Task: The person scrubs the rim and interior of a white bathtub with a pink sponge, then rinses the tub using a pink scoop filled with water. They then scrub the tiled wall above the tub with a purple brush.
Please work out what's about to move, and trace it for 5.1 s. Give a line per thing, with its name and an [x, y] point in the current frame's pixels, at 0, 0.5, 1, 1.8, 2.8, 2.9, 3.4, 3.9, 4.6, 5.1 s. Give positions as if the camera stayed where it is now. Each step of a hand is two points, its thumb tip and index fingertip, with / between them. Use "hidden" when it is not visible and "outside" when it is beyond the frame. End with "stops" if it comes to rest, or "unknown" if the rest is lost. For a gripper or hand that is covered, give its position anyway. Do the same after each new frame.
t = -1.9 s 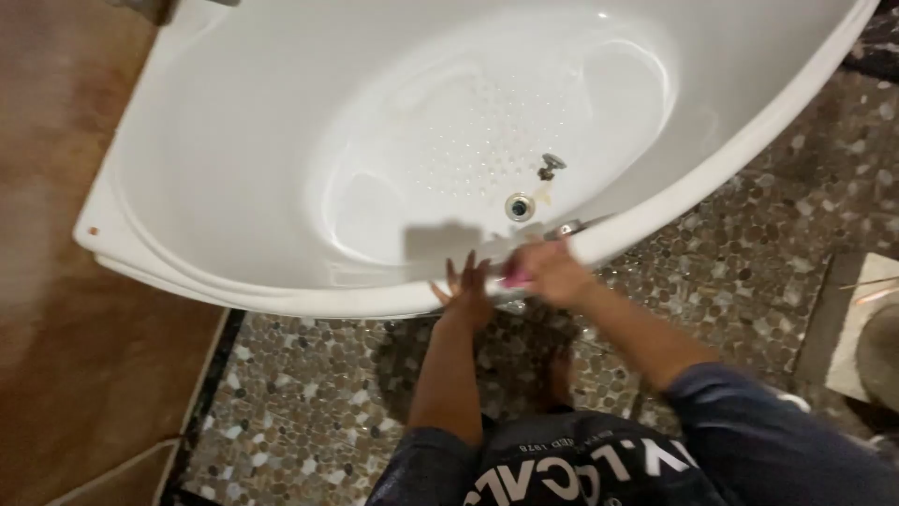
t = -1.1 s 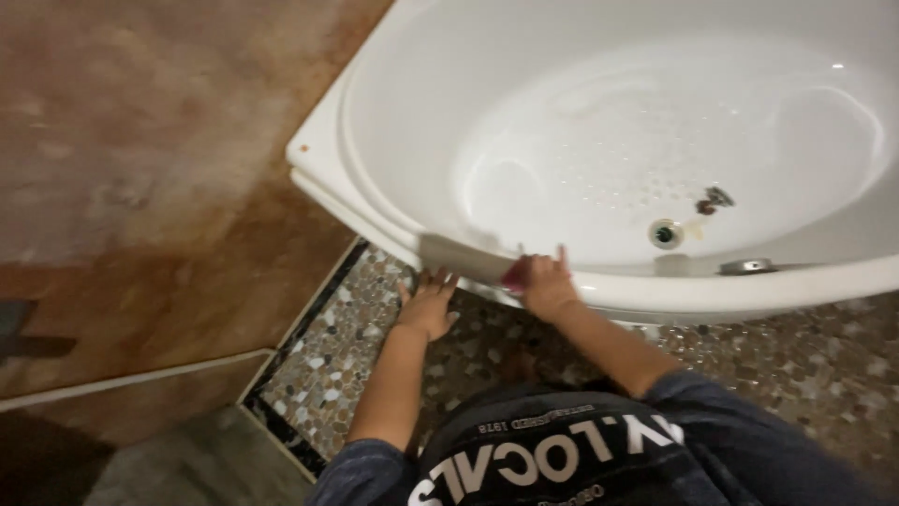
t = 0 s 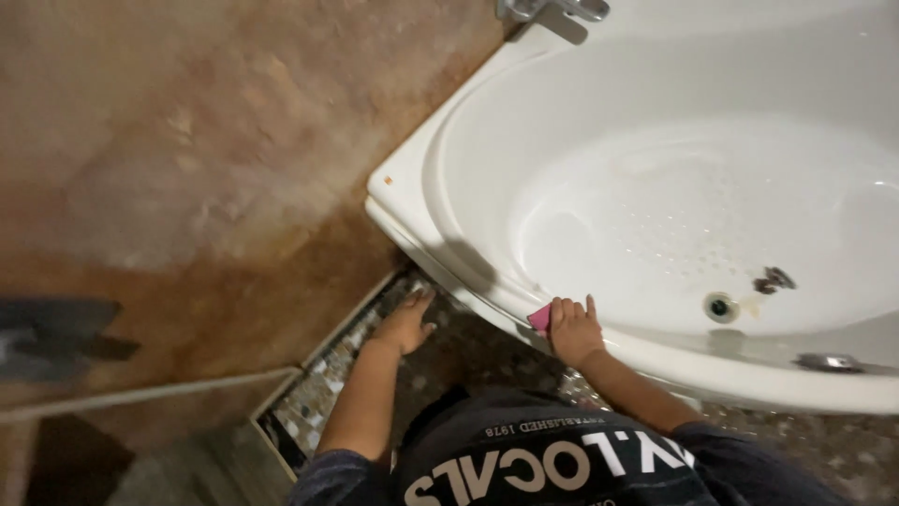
pink sponge: [544, 318] [452, 238] [451, 230] [513, 292] [711, 358] [784, 363] [825, 365] [873, 362] outside [847, 351]
left hand: [434, 323]/[432, 291] [365, 280]/[373, 253] [388, 270]/[399, 247] [446, 275]/[473, 262] [584, 349]/[620, 321] stops
right hand: [541, 334]/[557, 301] [438, 247]/[458, 236] [444, 238]/[461, 230] [504, 301]/[509, 285] [707, 347]/[731, 365] [783, 349]/[810, 373] [806, 350]/[857, 389] [852, 348]/outside outside [838, 352]/[886, 360]

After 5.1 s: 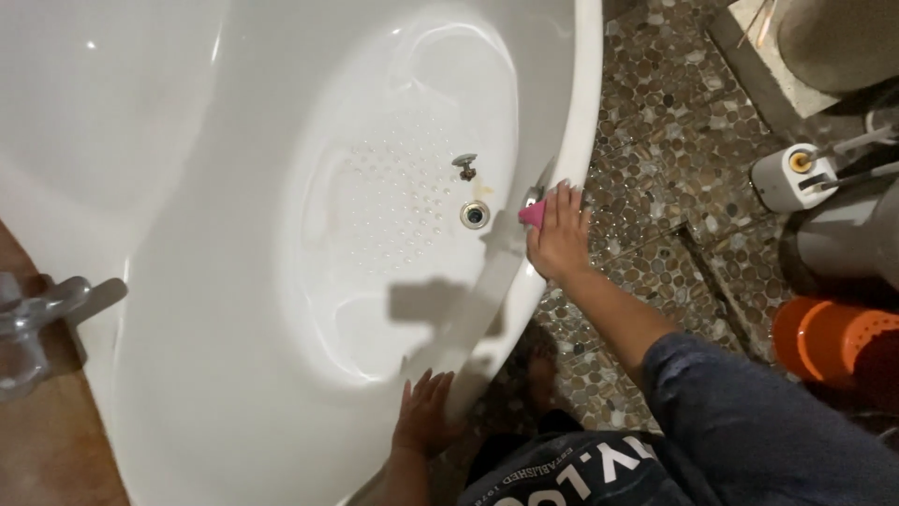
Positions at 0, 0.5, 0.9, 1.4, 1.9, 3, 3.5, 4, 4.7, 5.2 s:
pink sponge: [535, 214] [504, 307] [396, 461] outside outside outside outside outside [356, 474] [440, 380]
left hand: [466, 426]/[449, 373] [463, 430]/[452, 374] outside/[312, 495] outside outside outside outside outside outside [393, 495]/[388, 452]
right hand: [533, 224]/[552, 188] [499, 322]/[504, 286] [409, 477]/[387, 438] outside/[294, 502] outside outside outside outside [356, 503]/[363, 459] [433, 404]/[432, 370]

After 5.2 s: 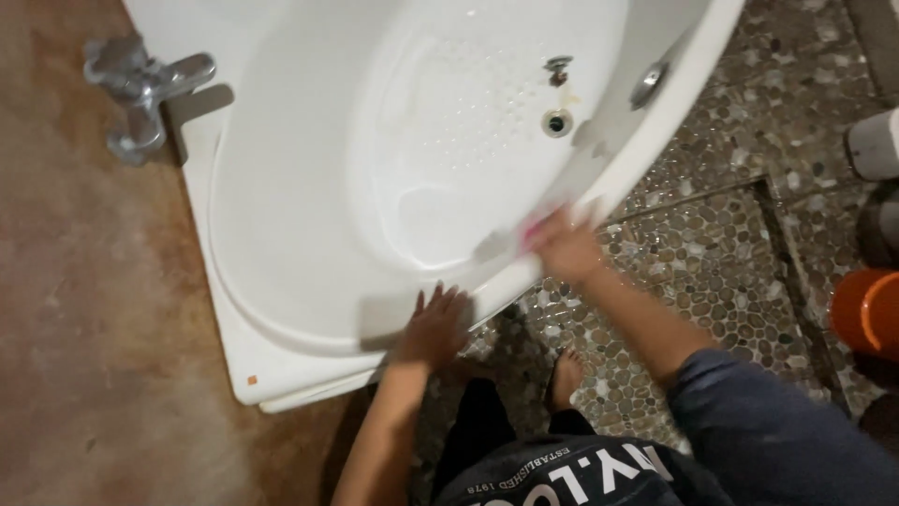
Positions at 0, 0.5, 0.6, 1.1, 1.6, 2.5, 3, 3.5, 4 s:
pink sponge: [535, 231] [581, 211] [583, 204] [575, 206] [584, 189] [611, 181] [630, 168] [619, 165] [578, 197]
left hand: [467, 337]/[469, 295] [538, 290]/[527, 247] [536, 289]/[524, 245] stops
right hand: [526, 251]/[527, 224] [560, 226]/[601, 198] [557, 217]/[602, 188] [559, 237]/[549, 213] [564, 219]/[563, 205] [590, 185]/[606, 192] [633, 163]/[617, 175] [592, 172]/[616, 145] [569, 216]/[565, 210]

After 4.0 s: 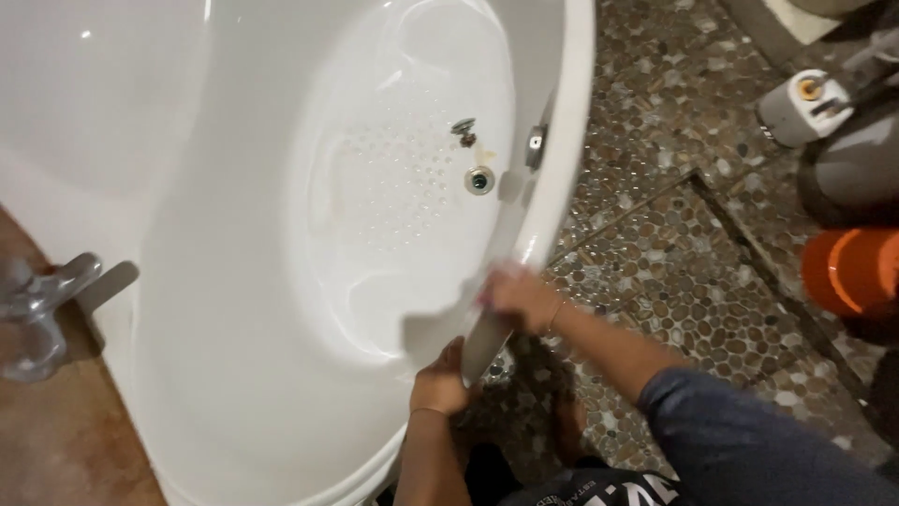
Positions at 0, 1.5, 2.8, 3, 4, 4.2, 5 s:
pink sponge: [496, 285] [552, 164] [560, 114] outside outside [589, 18] [591, 11]
left hand: [481, 386]/[458, 338] [450, 377]/[459, 338] [554, 203]/[541, 173] [555, 198]/[543, 165] [571, 224]/[531, 190] stops
right hand: [492, 308]/[487, 301] [539, 188]/[527, 171] [569, 128]/[547, 127] [588, 3]/outside outside [568, 33]/[569, 3] outside

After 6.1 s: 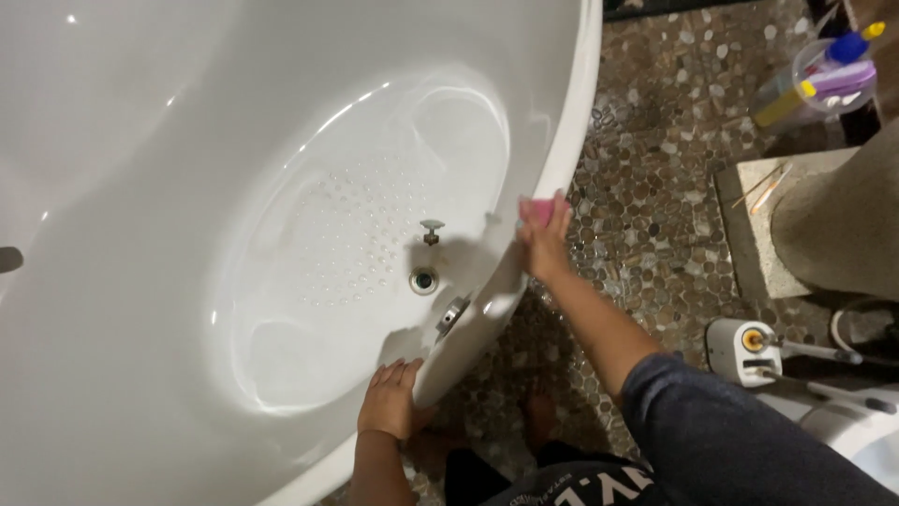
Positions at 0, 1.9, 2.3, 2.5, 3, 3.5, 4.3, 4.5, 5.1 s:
pink sponge: [542, 212] [582, 99] [584, 101] [585, 94] [589, 4] outside outside outside outside
right hand: [529, 229]/[518, 212] [539, 130]/[590, 75] [548, 122]/[559, 84] [558, 115]/[571, 75] [565, 59]/outside outside outside outside outside

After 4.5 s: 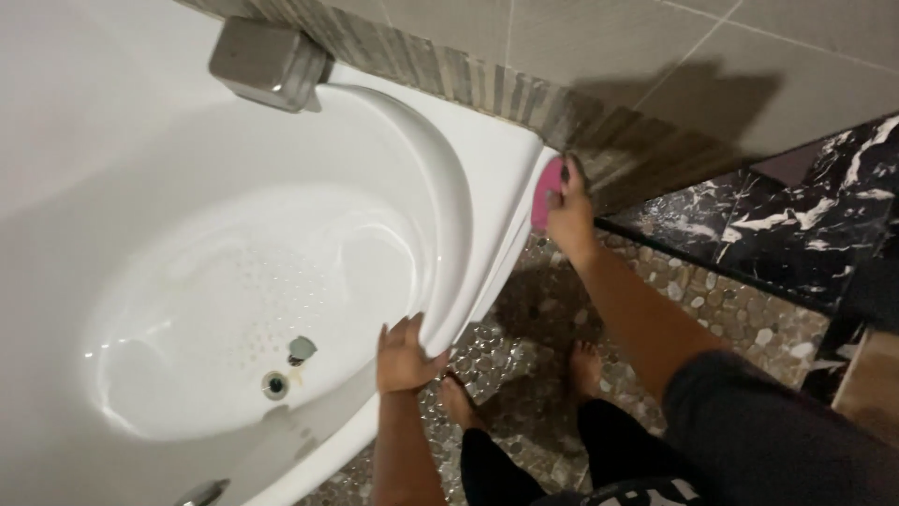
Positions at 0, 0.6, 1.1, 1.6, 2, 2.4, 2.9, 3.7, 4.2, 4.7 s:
pink sponge: [548, 194] [541, 182] [519, 235] [535, 192] [520, 228] [547, 216] [513, 247] [478, 319] [496, 282] [521, 224]
right hand: [546, 198]/[565, 165] [523, 207]/[542, 179] [506, 260]/[519, 229] [526, 212]/[532, 187] [519, 229]/[519, 222] [548, 218]/[558, 201] [501, 271]/[507, 265] [465, 349]/[473, 329] [484, 311]/[493, 291] [509, 253]/[513, 247]

